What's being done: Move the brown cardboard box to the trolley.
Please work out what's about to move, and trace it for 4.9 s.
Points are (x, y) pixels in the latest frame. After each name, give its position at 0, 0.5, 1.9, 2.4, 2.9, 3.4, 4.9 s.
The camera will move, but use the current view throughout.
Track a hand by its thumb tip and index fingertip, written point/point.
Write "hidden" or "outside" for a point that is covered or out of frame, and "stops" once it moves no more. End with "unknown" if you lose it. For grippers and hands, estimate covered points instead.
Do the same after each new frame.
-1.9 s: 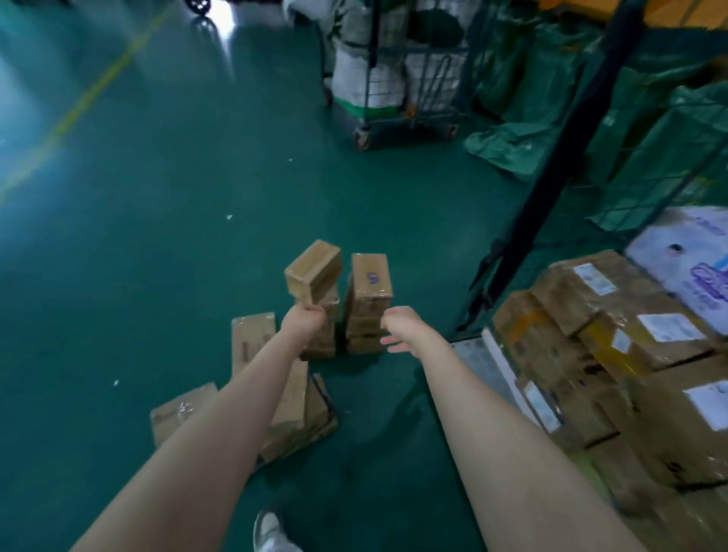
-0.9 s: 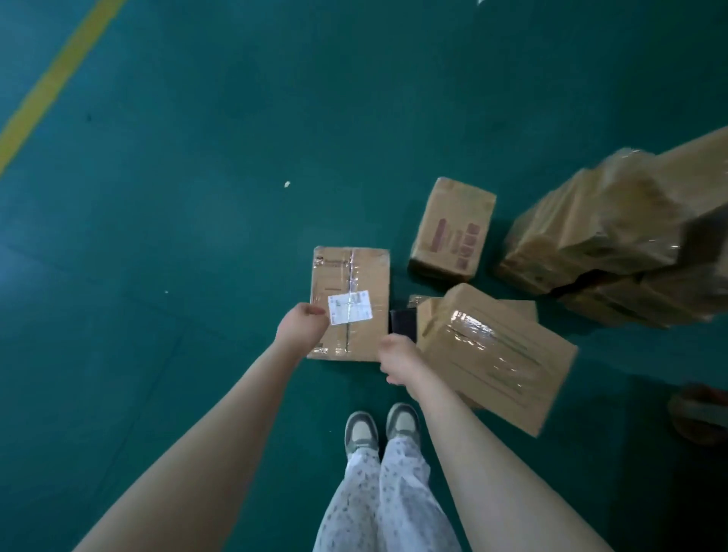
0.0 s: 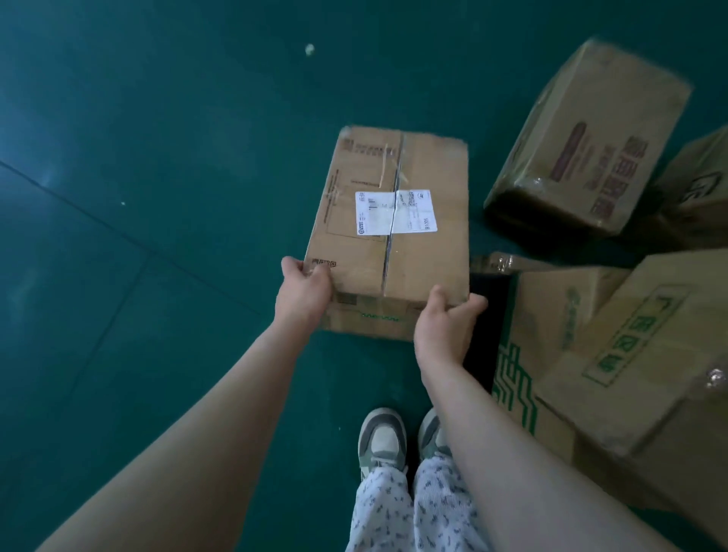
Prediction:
taped brown SF cardboard box with white label: (394, 228) outside hidden hidden hidden hidden hidden
right hand: (440, 287)/(456, 293) outside unknown

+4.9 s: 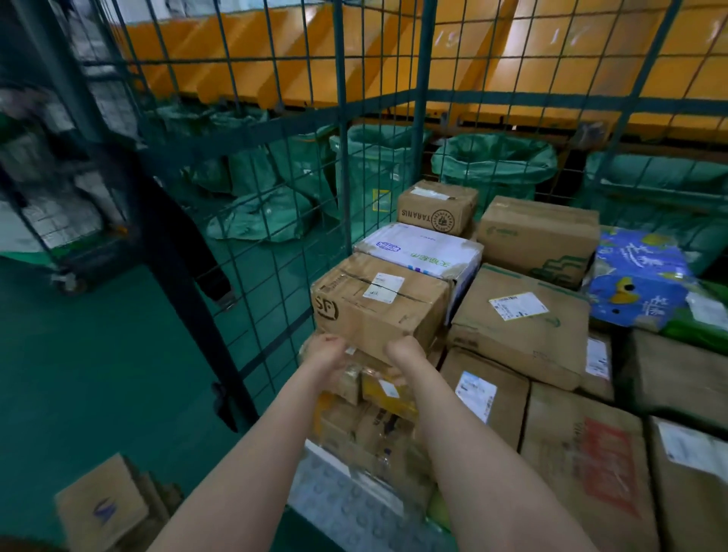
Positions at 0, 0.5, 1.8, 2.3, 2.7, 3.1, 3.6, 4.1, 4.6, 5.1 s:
small brown cardboard box with green print: hidden hidden outside outside outside outside (291, 480) (457, 385) (505, 323) (529, 296)
left hand: (342, 340)/(347, 344) (253, 466)/(253, 479) outside outside outside outside (238, 489)/(215, 490) (414, 377)/(391, 367) (466, 307)/(455, 302) (502, 282)/(488, 281)
right hand: (388, 344)/(390, 345) (310, 450)/(311, 451) outside outside outside outside (340, 497)/(357, 479) (502, 395)/(517, 397) (535, 344)/(552, 348) (567, 308)/(577, 306)

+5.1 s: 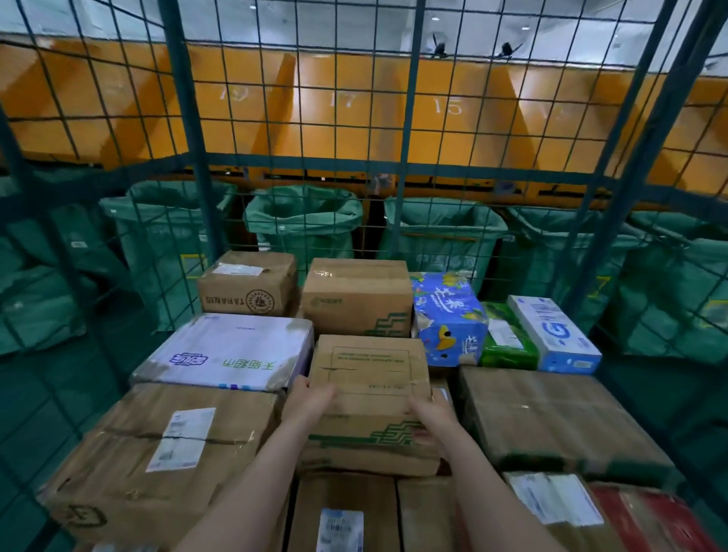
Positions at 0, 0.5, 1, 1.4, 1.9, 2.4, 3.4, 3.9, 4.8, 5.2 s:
small brown cardboard box with green print: (369, 389) (353, 341) (349, 335) (348, 333) (344, 319) stops
left hand: (336, 387)/(320, 385) (336, 335)/(321, 335) (330, 330)/(313, 324) (331, 328)/(314, 325) (304, 378)/(292, 387) (264, 491)/(256, 475) outside unknown
right hand: (407, 399)/(415, 386) (381, 347)/(388, 341) (373, 348)/(384, 333) (375, 348)/(397, 328) (359, 393)/(373, 369) (323, 485)/(333, 448) outside unknown

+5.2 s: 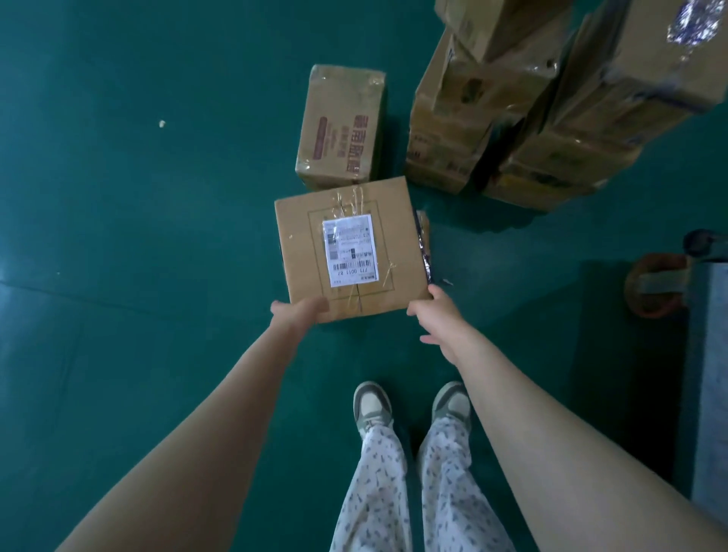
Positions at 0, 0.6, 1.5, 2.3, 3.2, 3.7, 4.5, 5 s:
brown cardboard box with green stripe and QR code: (351, 249) (364, 280) hidden hidden hidden hidden hidden hidden
left hand: (323, 303)/(294, 304) (312, 279)/(288, 283) unknown
right hand: (413, 311)/(430, 282) (422, 279)/(439, 262) unknown

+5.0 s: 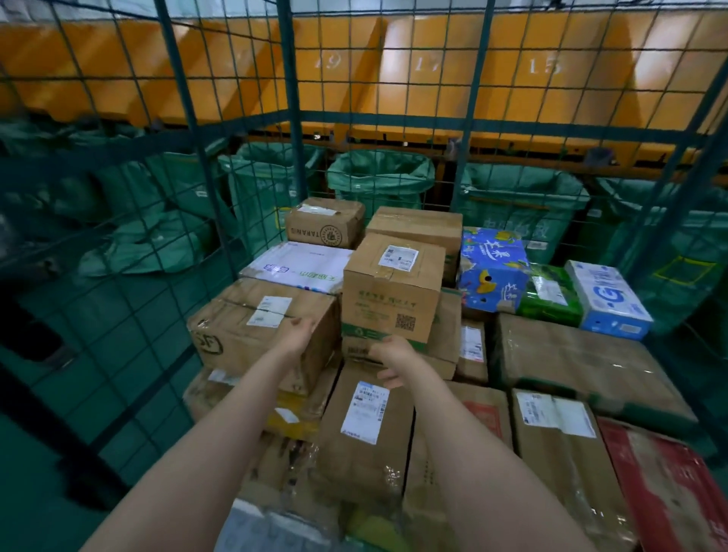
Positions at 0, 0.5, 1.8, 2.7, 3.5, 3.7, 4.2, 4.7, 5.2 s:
left hand: (313, 314)/(299, 323) (257, 431)/(272, 441) outside outside outside outside unknown
right hand: (373, 348)/(382, 344) (333, 430)/(333, 434) outside outside outside outside outside outside outside

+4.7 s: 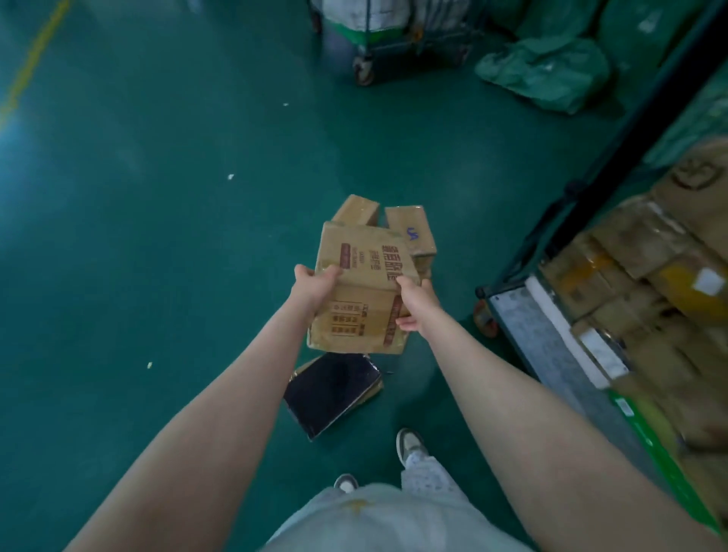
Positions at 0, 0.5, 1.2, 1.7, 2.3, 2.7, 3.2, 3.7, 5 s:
brown cardboard box with red Chinese lettering: (362, 287) (529, 302) outside outside outside outside outside outside hidden
left hand: (337, 265)/(319, 272) (513, 267)/(475, 257) outside outside outside outside outside outside (454, 214)/(436, 224)
right hand: (399, 275)/(411, 282) (580, 301)/(588, 313) outside outside outside outside outside outside (494, 220)/(489, 222)

